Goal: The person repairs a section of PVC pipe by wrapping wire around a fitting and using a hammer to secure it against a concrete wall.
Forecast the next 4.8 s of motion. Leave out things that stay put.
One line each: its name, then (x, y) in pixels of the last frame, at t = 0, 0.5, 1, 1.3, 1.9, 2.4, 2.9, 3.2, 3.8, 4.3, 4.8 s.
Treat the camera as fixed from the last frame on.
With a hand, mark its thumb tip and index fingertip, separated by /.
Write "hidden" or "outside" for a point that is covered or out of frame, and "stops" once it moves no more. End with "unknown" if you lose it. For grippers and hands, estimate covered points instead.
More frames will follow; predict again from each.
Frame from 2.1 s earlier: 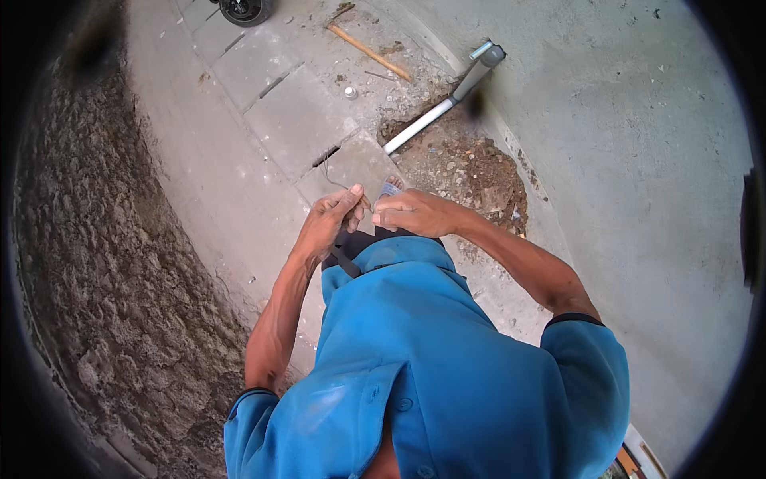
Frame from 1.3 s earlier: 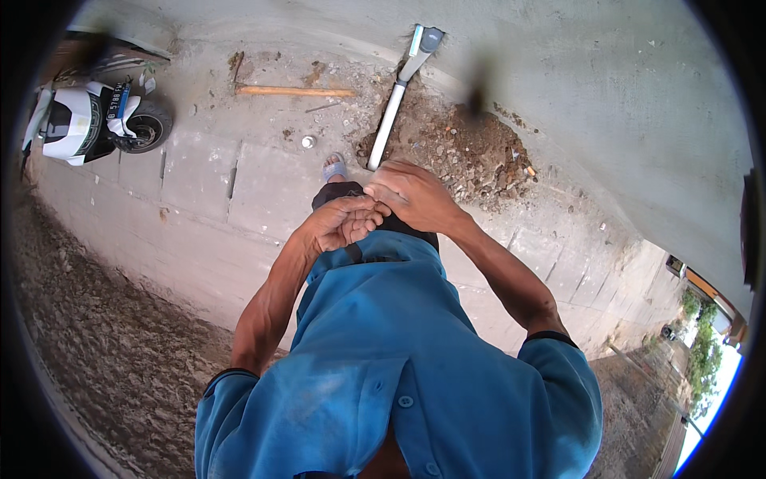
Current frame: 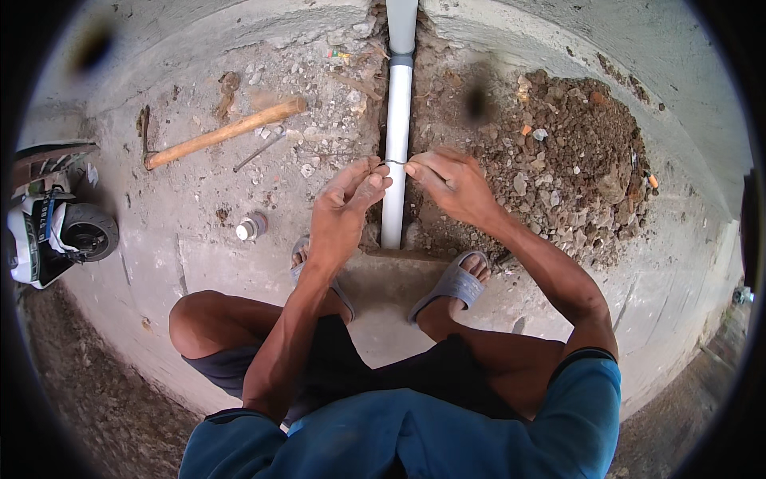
thin bent metal wire: (396, 163) (396, 147) (397, 141) (396, 133) (374, 112) (372, 130) (378, 155) (363, 134) (366, 150) (386, 155) (385, 153)
left hand: (381, 179)/(376, 165) (389, 166)/(390, 150) (386, 160)/(388, 142) (373, 135)/(377, 133) (344, 124)/(365, 126) (341, 127)/(361, 123) (362, 132)/(369, 123) (347, 129)/(349, 120) (364, 146)/(370, 139) (370, 145)/(380, 155) (358, 145)/(376, 152)
right hand: (411, 173)/(412, 169) (418, 133)/(421, 125) (395, 136)/(395, 134) (392, 125)/(394, 126) (368, 135)/(373, 124) (375, 120)/(374, 124) (389, 131)/(387, 125) (379, 127)/(366, 155) (372, 161)/(385, 157) (398, 177)/(395, 169) (421, 156)/(405, 145)

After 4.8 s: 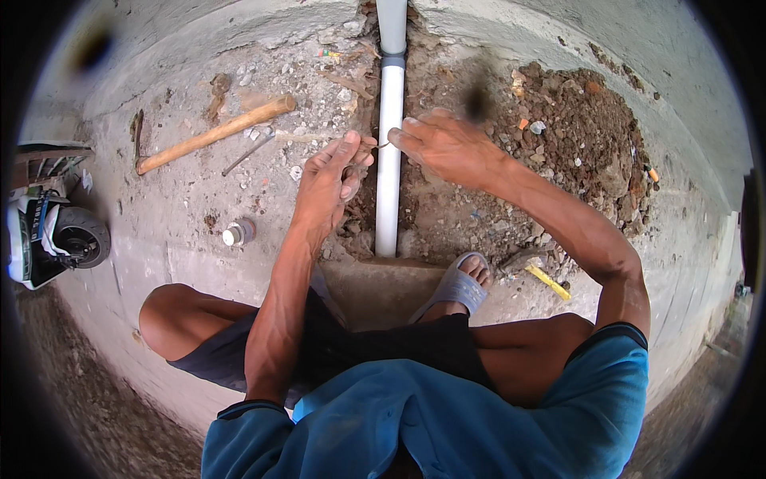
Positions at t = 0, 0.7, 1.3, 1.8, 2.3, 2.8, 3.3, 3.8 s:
thin bent metal wire: (381, 145) (386, 116) (350, 165) (346, 69) outside (374, 7) outside hidden
left hand: (351, 134)/(370, 143) (339, 131)/(355, 126) (328, 132)/(334, 128) (328, 20)/(313, 27) outside outside outside outside
right hand: (418, 149)/(402, 137) (406, 124)/(412, 105) (365, 185)/(376, 183) (363, 82)/(358, 106) outside/(423, 14) outside outside outside

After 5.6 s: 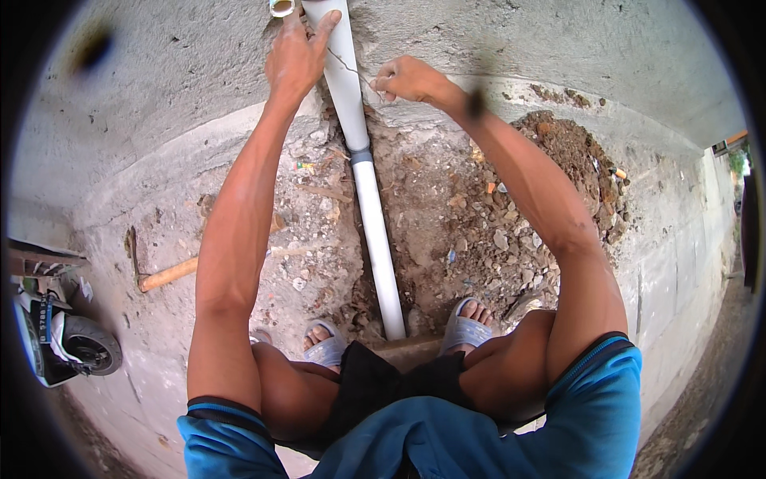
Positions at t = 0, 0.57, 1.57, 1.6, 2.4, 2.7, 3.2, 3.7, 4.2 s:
thin bent metal wire: (351, 69) (345, 58) (352, 79) (356, 80) (403, 157) (383, 141) (382, 116) (390, 109) (391, 103)
left hand: (342, 16)/(300, 17) (342, 17)/(312, 43) (345, 25)/(305, 27) (345, 27)/(304, 29) (357, 147)/(371, 152) (355, 132)/(377, 136) (365, 114)/(378, 120) (368, 114)/(378, 127) (381, 110)/(395, 114)
right hand: (373, 83)/(379, 82) (339, 81)/(366, 81) (438, 149)/(428, 149) (444, 157)/(435, 157) (450, 148)/(444, 152) (423, 150)/(414, 156) (417, 138)/(410, 126) (410, 101)/(411, 96) (415, 97)/(416, 93)

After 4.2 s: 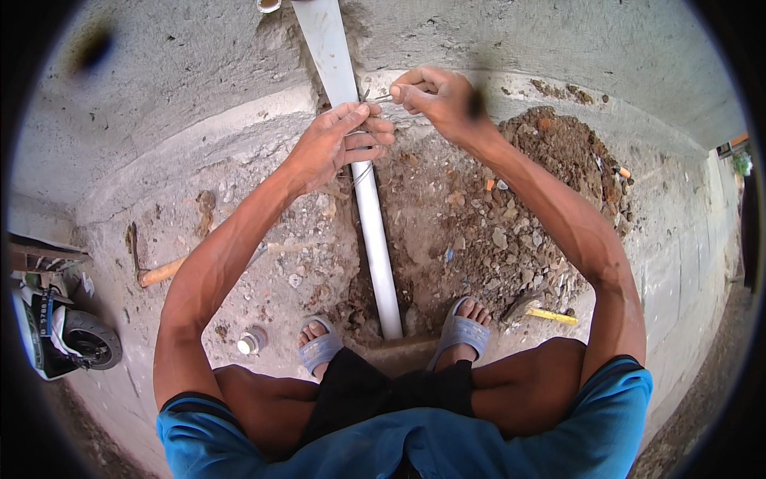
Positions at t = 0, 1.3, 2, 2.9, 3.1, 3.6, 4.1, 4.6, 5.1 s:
thin bent metal wire: (373, 101) (216, 267) (264, 258) (254, 226) (259, 218) (278, 244) (332, 232) (348, 176) (382, 129)
pick with long wooden handle: (170, 269) (170, 269) (170, 269) (220, 253) (228, 246) (242, 232) stops
left hand: (363, 108)/(378, 111) (186, 297)/(190, 295) (250, 265)/(246, 258) (180, 257)/(190, 265) (188, 258)/(201, 264) (235, 232)/(256, 222) (313, 231)/(320, 222) (294, 193)/(294, 192) (357, 109)/(364, 120)
right hand: (398, 94)/(400, 90) (287, 236)/(290, 239) (314, 274)/(315, 269) (306, 258)/(307, 253) (299, 253)/(301, 247) (298, 264)/(303, 262) (351, 266)/(350, 269) (386, 186)/(377, 191) (432, 147)/(416, 150)

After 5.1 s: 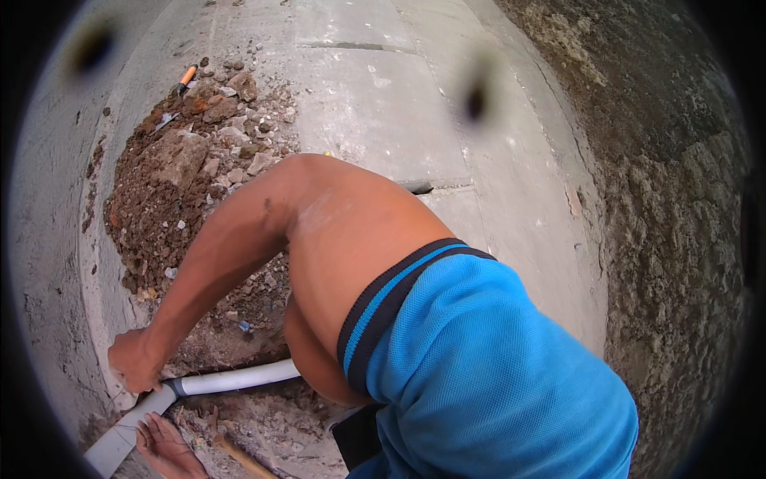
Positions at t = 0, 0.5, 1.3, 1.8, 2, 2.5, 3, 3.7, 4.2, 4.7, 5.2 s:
thin bent metal wire: (143, 422) (100, 399) (131, 433) (127, 421) (121, 416) (131, 433) (141, 441) (144, 422) (137, 431) (163, 432) (156, 433)
left hand: (138, 430)/(143, 416) (113, 433)/(121, 415) (136, 442)/(136, 432) (147, 432)/(149, 418) (145, 429)/(150, 410) (126, 444)/(129, 422) (125, 454)/(122, 434) (131, 444)/(131, 428) (126, 459)/(125, 445) (154, 460)/(153, 450) (146, 463)/(145, 452)
right hand: (140, 381)/(147, 389) (132, 393)/(139, 382) (171, 416)/(170, 403) (138, 426)/(142, 408) (126, 426)/(138, 417) (142, 443)/(145, 435) (167, 444)/(155, 423) (157, 413)/(157, 397) (139, 421)/(147, 413) (163, 409)/(164, 398) (156, 411)/(156, 393)

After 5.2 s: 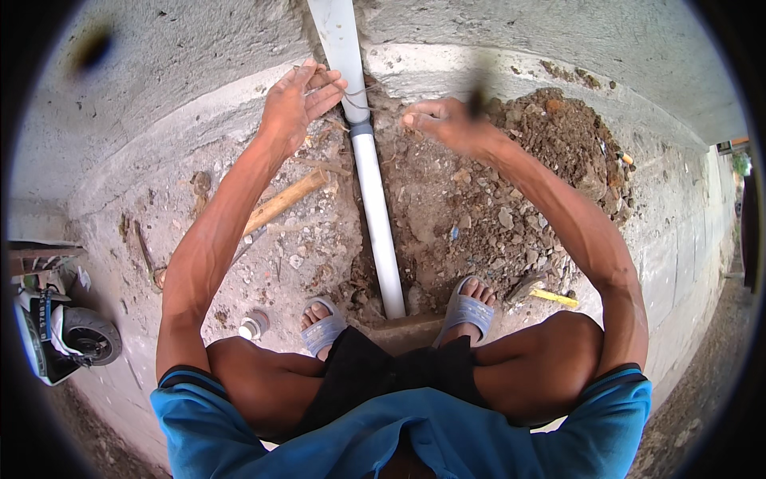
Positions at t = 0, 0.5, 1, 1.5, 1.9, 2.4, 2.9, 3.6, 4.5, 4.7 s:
thin bent metal wire: (359, 102) (359, 102) (356, 113) (347, 100) (355, 160) (354, 131) (361, 147) (434, 101) (437, 116) (438, 116)
small metal nail: hidden hidden hidden (259, 277) (277, 248) (309, 199) (354, 139) (410, 74) (407, 90) (404, 88)
left hand: (312, 65)/(326, 71) (331, 77)/(334, 85) (333, 83)/(337, 89) (302, 146)/(302, 144) (278, 270)/(271, 270) (279, 270)/(275, 272) (345, 127)/(350, 128) (409, 94)/(415, 87) (425, 115)/(419, 105) (418, 112)/(415, 105)
right hand: (404, 121)/(405, 120) (408, 124)/(408, 129) (413, 136)/(421, 136) (359, 150)/(371, 143) (382, 191)/(393, 187) (379, 172)/(381, 178) (367, 163)/(360, 163) (473, 117)/(451, 123) (462, 140)/(467, 139) (462, 140)/(467, 140)

